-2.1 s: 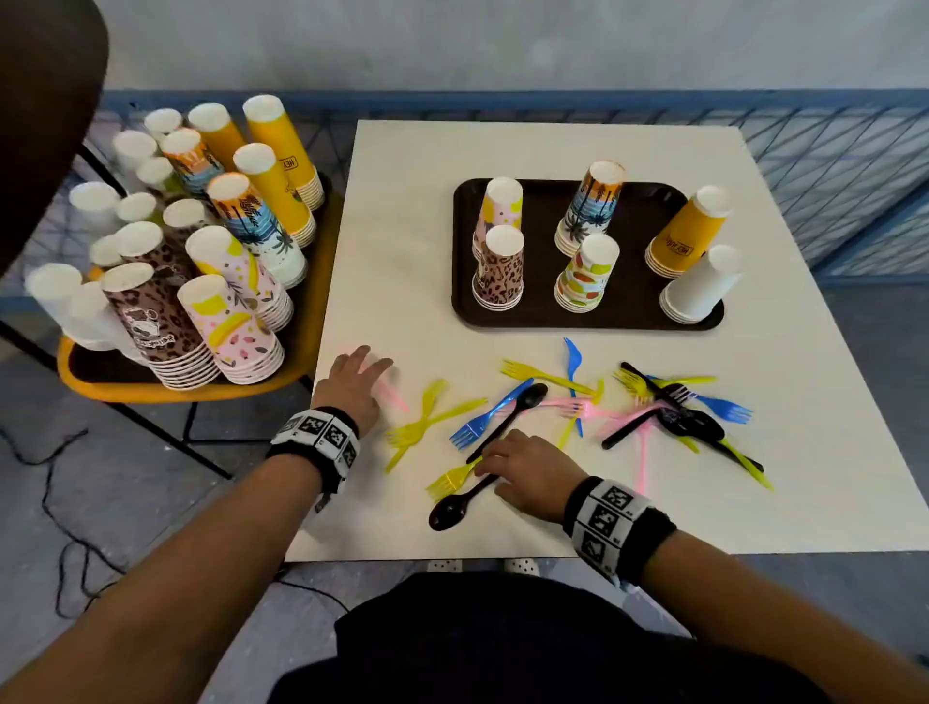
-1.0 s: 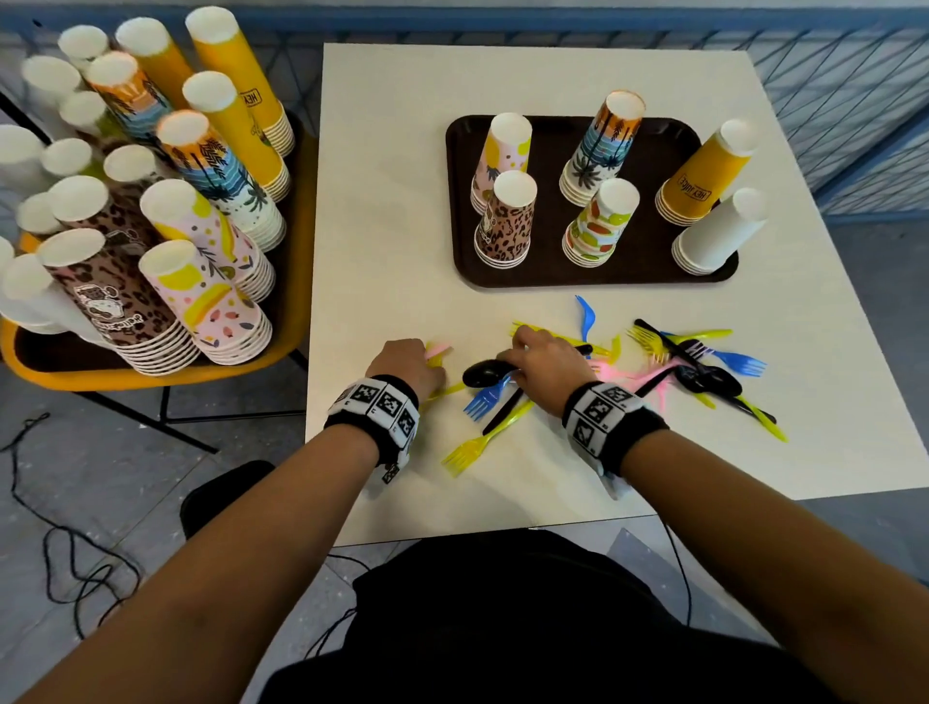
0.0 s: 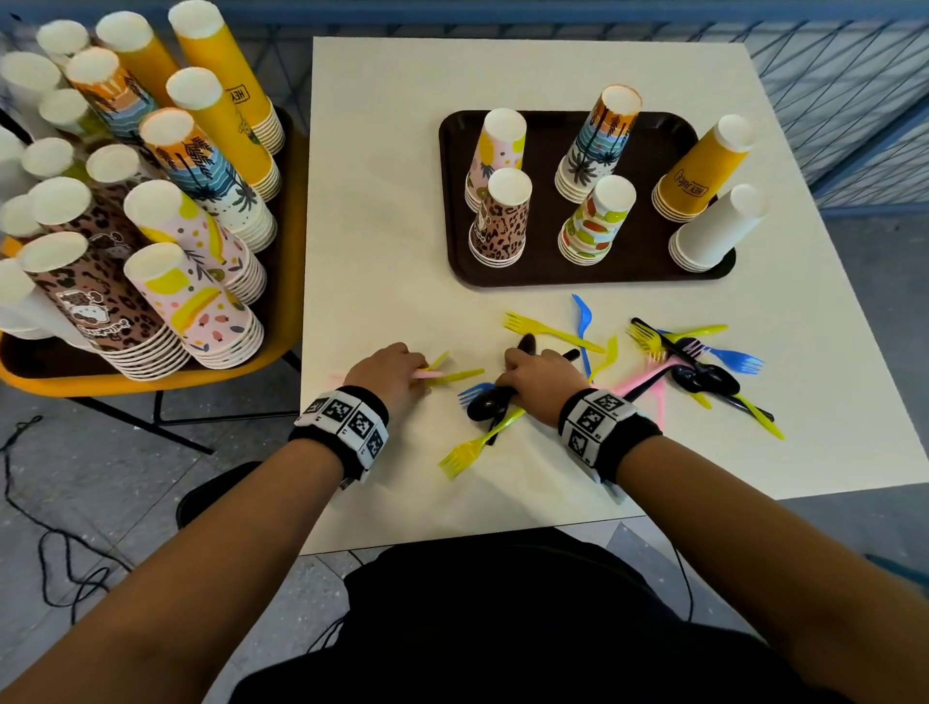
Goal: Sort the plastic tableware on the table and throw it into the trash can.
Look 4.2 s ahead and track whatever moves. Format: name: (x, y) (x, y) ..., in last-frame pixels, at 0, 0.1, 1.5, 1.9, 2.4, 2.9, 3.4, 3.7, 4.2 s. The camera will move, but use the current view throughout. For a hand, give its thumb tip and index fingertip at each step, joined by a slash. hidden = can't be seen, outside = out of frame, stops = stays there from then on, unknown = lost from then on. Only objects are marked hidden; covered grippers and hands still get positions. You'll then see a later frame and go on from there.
bunch of mostly pink and yellow plastic cutlery: (428, 373) (428, 375) (514, 384) (533, 380) (513, 360) (556, 330) (547, 329) (565, 315) (586, 336)
bunch of mostly black and blue plastic cutlery: (498, 398) (495, 398) (615, 381) (602, 390) (600, 396) (682, 354) (685, 345) (690, 352) (629, 383)
left hand: (430, 391)/(424, 370) (423, 385)/(415, 376) (512, 393)/(503, 371) (531, 394)/(519, 376) (513, 372)/(493, 366) (545, 341)/(542, 322) (535, 338)/(521, 323) (556, 331)/(542, 324) (570, 341)/(582, 333)
right hand: (509, 394)/(500, 385) (507, 390)/(500, 383) (625, 399)/(625, 389) (630, 399)/(617, 387) (628, 399)/(603, 380) (682, 370)/(687, 367) (699, 362)/(696, 358) (698, 370)/(707, 381) (652, 386)/(628, 365)

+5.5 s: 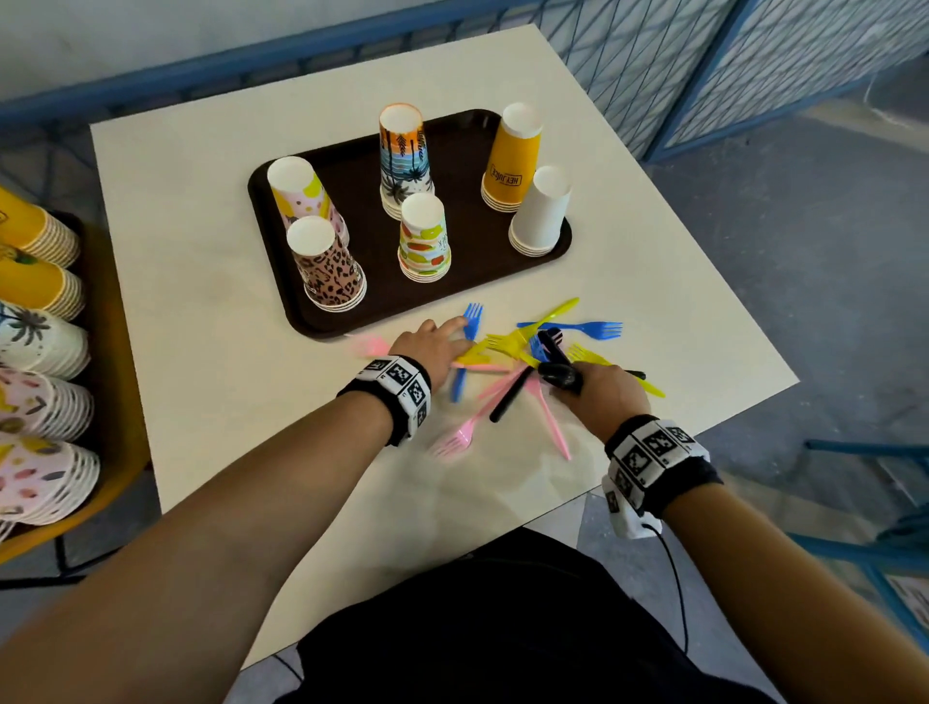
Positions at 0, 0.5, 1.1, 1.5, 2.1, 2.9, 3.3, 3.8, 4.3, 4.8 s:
bunch of mostly pink and yellow plastic cutlery: (464, 360) (422, 371) (461, 367) (474, 403) (438, 397) (514, 353) (516, 362) (476, 360) (513, 375) (445, 360)
bunch of mostly black and blue plastic cutlery: (560, 372) (542, 395) (584, 368) (608, 359) (616, 350) (583, 369) (589, 368) (575, 369) (580, 382) (533, 391)
left hand: (445, 356)/(471, 348) (415, 372)/(415, 359) (468, 380)/(441, 372) (463, 421)/(455, 412) (417, 410)/(416, 402) (517, 369)/(495, 362) (507, 379)/(496, 381) (480, 381)/(465, 357) (512, 405)/(502, 402) (445, 398)/(438, 388)
right hand: (554, 388)/(567, 384) (551, 399)/(551, 405) (599, 377)/(590, 374) (624, 373)/(618, 373) (629, 367)/(625, 368) (592, 376)/(599, 377) (607, 376)/(604, 371) (588, 385)/(584, 384) (574, 409)/(577, 388) (554, 422)/(547, 408)

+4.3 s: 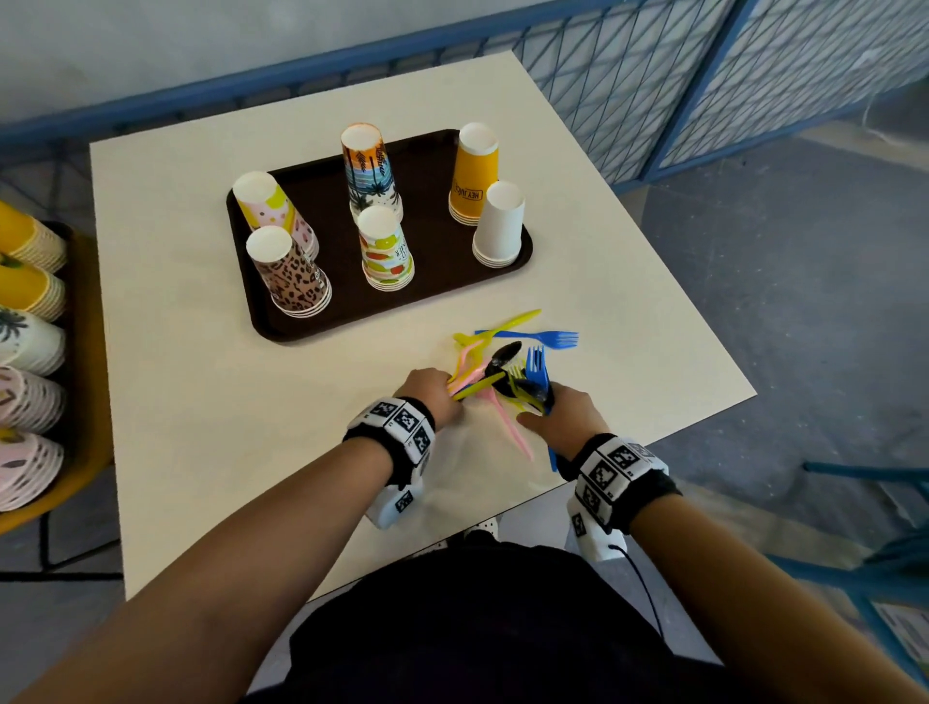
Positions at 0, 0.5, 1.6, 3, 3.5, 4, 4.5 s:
bunch of mostly pink and yellow plastic cutlery: (464, 380) (398, 364) (490, 380) (426, 340) (364, 410) (274, 571) outside
bunch of mostly black and blue plastic cutlery: (531, 389) (485, 398) (540, 323) (533, 349) (478, 398) (368, 506) outside
left hand: (461, 410)/(454, 407) (395, 401)/(390, 391) (472, 378)/(488, 363) (431, 360)/(428, 368) (381, 426)/(378, 439) (310, 576)/(308, 594) outside
right hand: (522, 415)/(530, 396) (503, 427)/(500, 415) (543, 334)/(550, 332) (551, 360)/(550, 369) (481, 412)/(491, 428) (379, 519)/(380, 507) outside

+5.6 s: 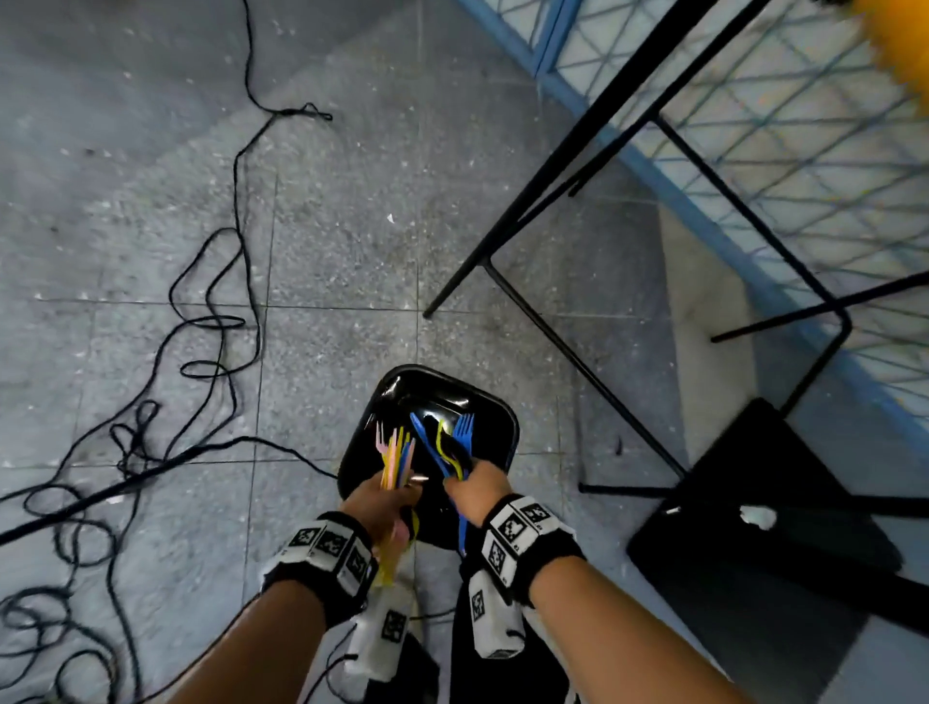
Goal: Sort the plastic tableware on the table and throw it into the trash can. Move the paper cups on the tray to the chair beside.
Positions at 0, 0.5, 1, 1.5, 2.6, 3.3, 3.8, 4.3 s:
bunch of mostly pink and yellow plastic cutlery: (395, 467) (432, 448) stops
bunch of mostly black and blue plastic cutlery: (451, 451) (426, 476) hidden hidden hidden hidden hidden hidden
left hand: (414, 497)/(415, 485) (421, 453)/(417, 449) (499, 548)/(518, 536) unknown
right hand: (449, 481)/(454, 477) (473, 456)/(477, 442) (584, 524)/(574, 486) unknown

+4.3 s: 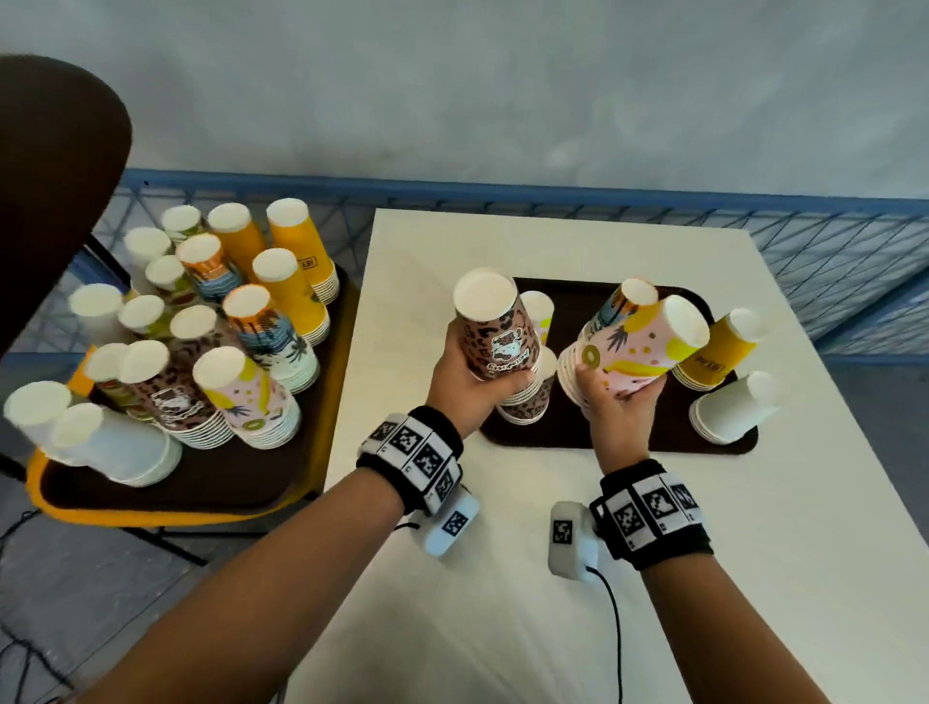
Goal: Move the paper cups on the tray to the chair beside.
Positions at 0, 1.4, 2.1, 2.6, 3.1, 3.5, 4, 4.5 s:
leopard-print paper cup stack: (499, 332) (526, 363) stops
pink fruit-print paper cup stack: (636, 350) (540, 314) stops
pink fruit-print paper cup stack: (247, 396) (247, 396) (247, 396) (246, 390) (256, 403) (257, 408) (224, 416) (374, 412)
white paper cup stack: (44, 415) (44, 415) (44, 415) (44, 415) (59, 419) (82, 415) (37, 462) (245, 479)
left hand: (534, 382)/(488, 324) (540, 408)/(497, 359) (257, 458)/(245, 436) (124, 436)/(69, 404) (64, 453)/(12, 416) (103, 447)/(56, 395) (61, 486)/(4, 453) (247, 532)/(234, 449)
right hand: (583, 372)/(633, 349) (551, 383)/(564, 369) (341, 441)/(363, 417) (197, 425)/(277, 378) (224, 441)/(280, 389) (232, 450)/(275, 393) (202, 467)/(249, 398) (340, 473)/(372, 401)

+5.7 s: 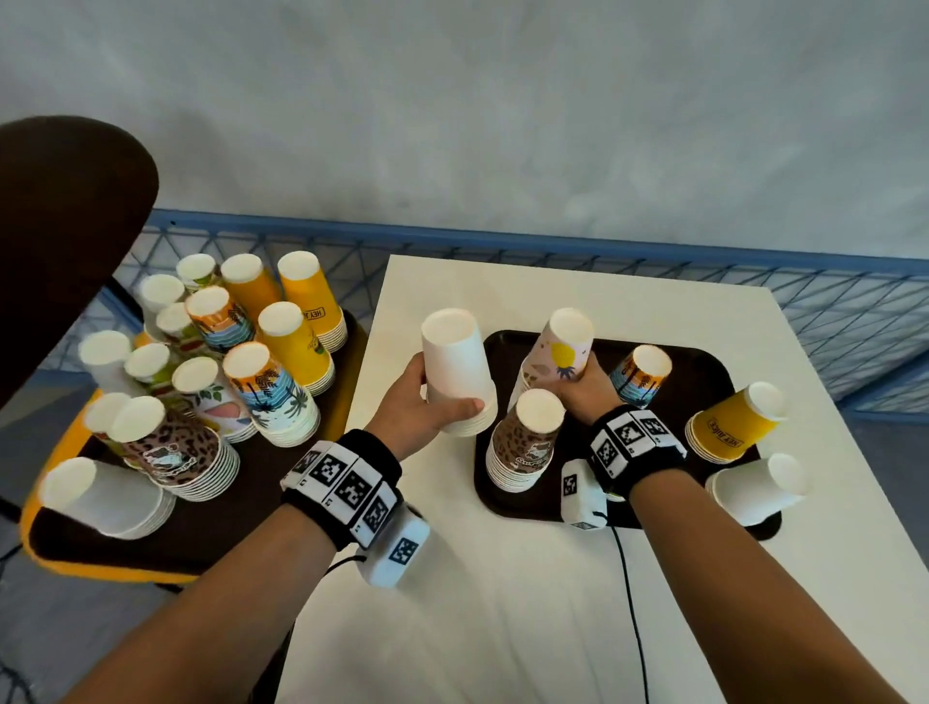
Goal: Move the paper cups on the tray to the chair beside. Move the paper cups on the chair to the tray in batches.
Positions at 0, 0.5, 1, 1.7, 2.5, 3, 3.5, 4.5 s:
white paper cup stack: (457, 370) (521, 389) hidden hidden (763, 482) stops
white paper cup stack: (107, 498) (107, 498) (107, 498) (107, 498) (107, 498) (107, 498) (114, 490) (228, 491)
leopard-print paper cup stack: (174, 447) (174, 447) (174, 447) (174, 447) (174, 447) (174, 447) (184, 441) (331, 482)
left hand: (476, 400)/(444, 352) (564, 444)/(527, 371) unknown
right hand: (522, 384)/(563, 351) (599, 414)/(610, 381) unknown

